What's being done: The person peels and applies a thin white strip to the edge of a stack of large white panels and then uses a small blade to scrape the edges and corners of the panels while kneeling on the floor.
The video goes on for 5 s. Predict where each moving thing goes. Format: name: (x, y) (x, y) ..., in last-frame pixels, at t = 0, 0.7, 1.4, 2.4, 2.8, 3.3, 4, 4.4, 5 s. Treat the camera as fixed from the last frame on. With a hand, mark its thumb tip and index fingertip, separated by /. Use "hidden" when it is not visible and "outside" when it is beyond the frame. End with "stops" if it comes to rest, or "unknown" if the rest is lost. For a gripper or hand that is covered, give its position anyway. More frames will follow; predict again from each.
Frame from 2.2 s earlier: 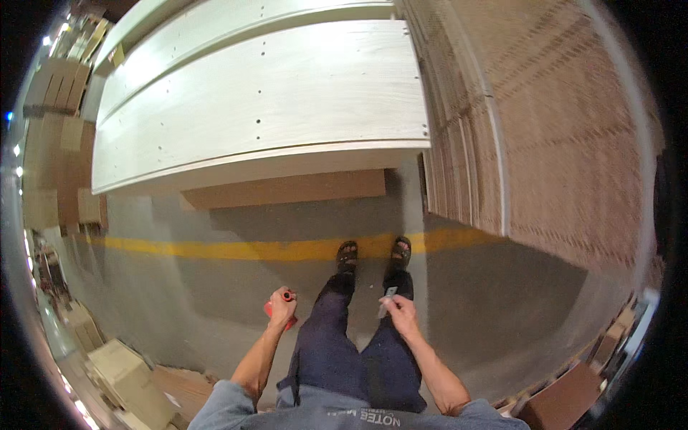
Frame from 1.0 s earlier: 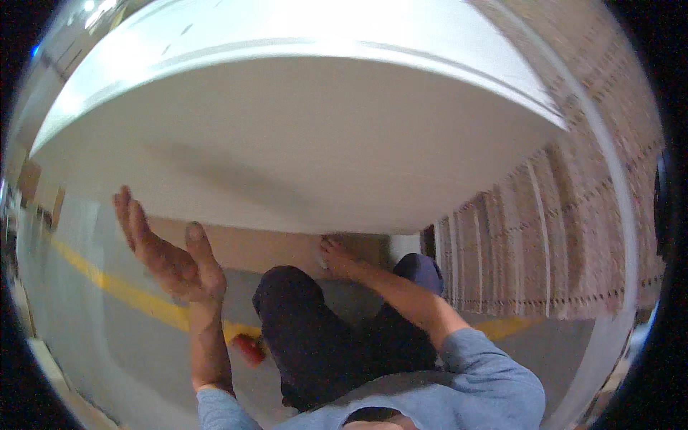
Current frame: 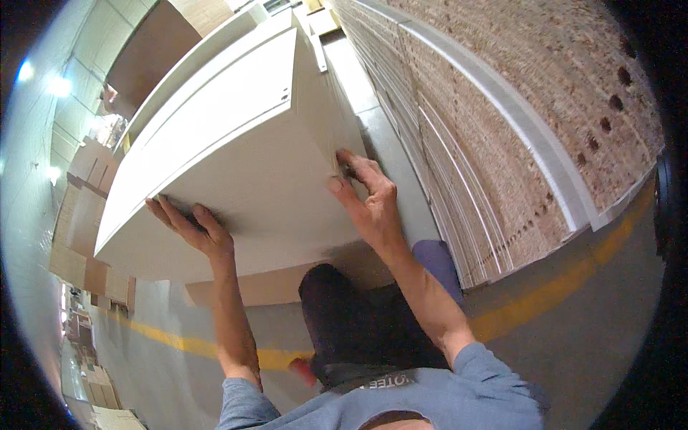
red rubber mallet: (303, 370) (303, 370) (303, 370) (303, 370) (303, 370) (303, 370) (300, 356) (294, 359) (294, 359)
batch of stacked white panels: (210, 150) (226, 156) (236, 143) (217, 142) stops
left hand: (196, 207)/(160, 196) (218, 213)/(177, 201) (218, 197)/(186, 177) (240, 212)/(230, 197) (239, 216)/(230, 202) (258, 264)/(244, 251) (315, 350)/(310, 347) (320, 294)/(312, 282) (347, 300)/(347, 284)
right hand: (333, 183)/(345, 157) (341, 175)/(351, 154) (344, 135)/(350, 133) (375, 234)/(379, 219) (381, 231)/(381, 223) (384, 225)/(388, 206) (413, 189)/(418, 187) (409, 195)/(415, 196) (394, 205)/(393, 195)

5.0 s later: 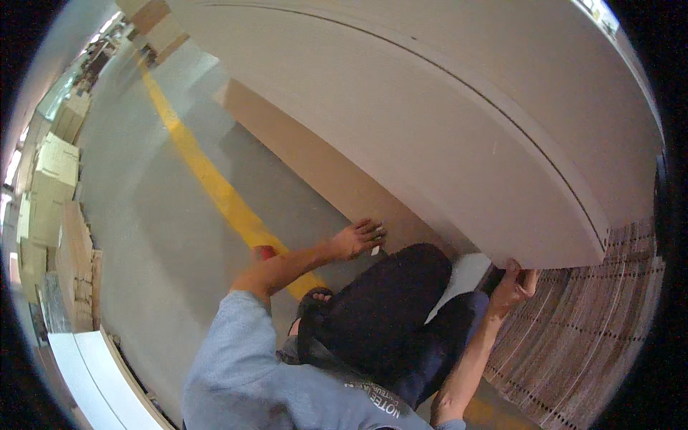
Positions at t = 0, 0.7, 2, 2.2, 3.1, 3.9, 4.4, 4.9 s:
small flat metal blade: (377, 243) (374, 198) (561, 272) (573, 267) (583, 270) (563, 285) (567, 275) (583, 253)
left hand: (370, 250)/(385, 239) (364, 196)/(364, 193) (541, 268)/(529, 285) (558, 271)/(544, 288) (567, 286)/(550, 298) (557, 281)/(540, 300) (556, 274)/(544, 282) (572, 254)/(559, 268)
right hand: (516, 260)/(525, 253) (503, 255)/(518, 243) (589, 270)/(565, 284) (598, 259)/(574, 274) (609, 257)/(581, 273) (591, 277)/(581, 269) (592, 266)/(566, 277) (605, 240)/(580, 261)

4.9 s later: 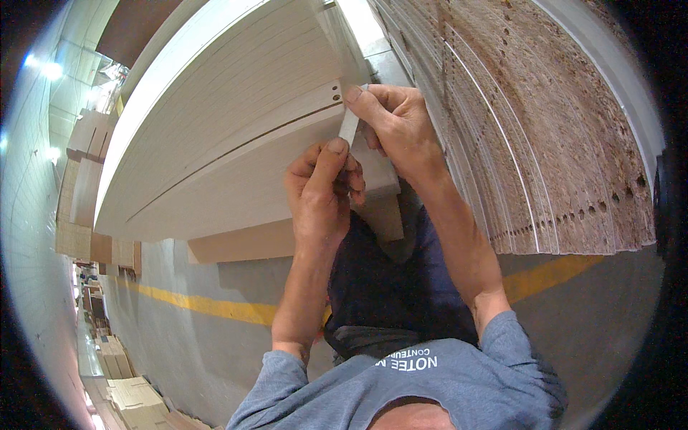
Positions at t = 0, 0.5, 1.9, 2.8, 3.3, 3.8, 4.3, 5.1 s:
small flat metal blade: (349, 126) (354, 128) (344, 135) (349, 144) (360, 154) (366, 164) (359, 160) (366, 188)
left hand: (336, 143)/(347, 161) (347, 149)/(358, 167) (340, 157)/(352, 178) (347, 171)/(357, 190) (357, 178)/(365, 195) (362, 186)/(371, 202) (351, 183)/(363, 200) (359, 202)/(366, 212)
right hand: (352, 91)/(363, 129) (359, 100)/(370, 135) (355, 106)/(372, 136) (358, 118)/(370, 147) (370, 136)/(379, 160) (372, 142)/(379, 161) (368, 134)/(380, 160) (374, 166)/(372, 179)

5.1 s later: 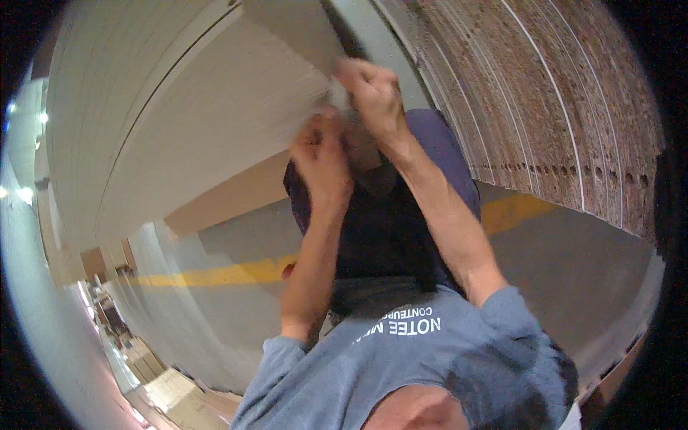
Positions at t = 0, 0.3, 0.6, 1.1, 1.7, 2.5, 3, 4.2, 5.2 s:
small flat metal blade: (338, 97) (331, 155) (299, 160) (301, 160) (316, 157) (319, 155) (316, 104) (297, 50) (298, 65)
left hand: (332, 115)/(343, 126) (325, 163)/(332, 175) (294, 170)/(302, 180) (296, 173)/(305, 185) (311, 170)/(322, 180) (316, 170)/(324, 180) (301, 138)/(318, 158) (283, 77)/(316, 106) (301, 96)/(323, 116)
right hand: (343, 68)/(344, 86) (375, 118)/(366, 129) (349, 90)/(341, 100) (347, 94)/(337, 102) (331, 124)/(343, 67) (298, 65)/outside (333, 80)/(341, 96) (296, 2)/(306, 43) (302, 26)/(320, 63)

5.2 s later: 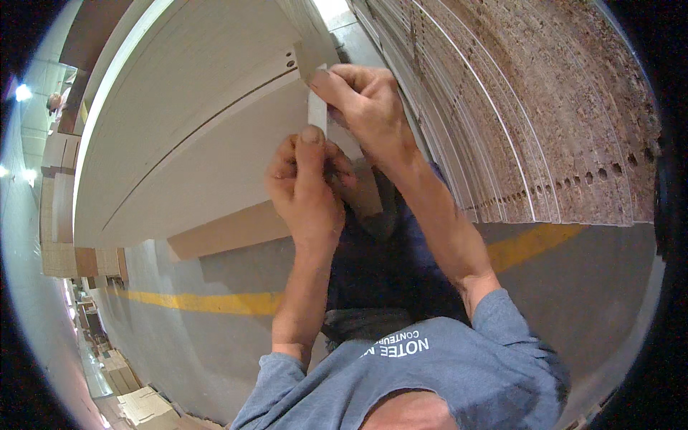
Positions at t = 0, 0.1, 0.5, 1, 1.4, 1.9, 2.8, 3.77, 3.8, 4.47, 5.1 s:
small flat metal blade: (317, 110) (335, 117) (323, 106) (357, 175) (343, 165) (291, 111) (306, 111) (316, 122) (313, 119) (345, 148) (357, 171)
left hand: (317, 135)/(333, 153) (327, 138)/(342, 155) (321, 131)/(338, 147) (353, 182)/(356, 188) (329, 169)/(333, 178) (267, 120)/(282, 137) (283, 117)/(298, 132) (298, 134)/(312, 150) (294, 130)/(307, 145) (327, 148)/(335, 162) (341, 175)/(348, 186)
right hand: (323, 79)/(334, 110) (337, 90)/(345, 117) (334, 80)/(341, 112) (370, 161)/(366, 168) (354, 141)/(352, 154) (313, 79)/(317, 109) (325, 85)/(327, 110) (334, 104)/(341, 125) (331, 99)/(338, 120) (357, 131)/(358, 149) (366, 155)/(365, 167)

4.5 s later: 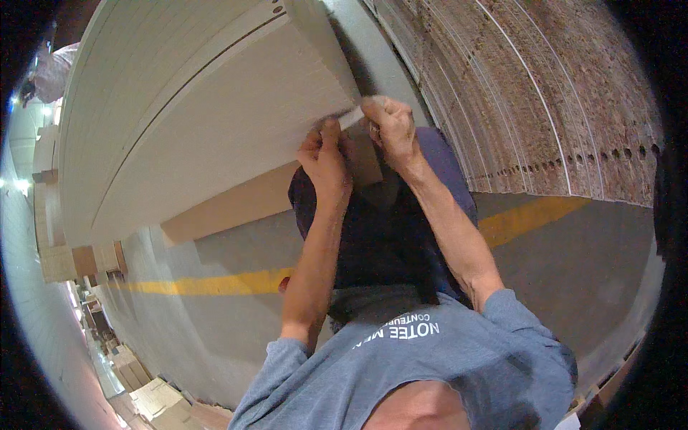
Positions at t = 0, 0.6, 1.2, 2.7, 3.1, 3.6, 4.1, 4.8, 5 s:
small flat metal blade: (349, 117) (361, 143) (365, 123) (327, 160) (328, 162) (332, 162) (335, 162) (333, 160) (355, 115)
left hand: (329, 118)/(338, 133) (344, 148)/(352, 160) (343, 130)/(350, 140) (314, 173)/(322, 181) (315, 175)/(322, 185) (317, 173)/(324, 184) (320, 173)/(328, 183) (314, 172)/(323, 183) (314, 142)/(323, 160)
right hand: (363, 98)/(364, 119) (371, 125)/(369, 138) (380, 104)/(375, 126) (370, 120)/(369, 95) (352, 115)/(356, 70) (337, 106)/(345, 53) (338, 87)/(344, 36) (366, 39)/(357, 25) (399, 68)/(390, 89)

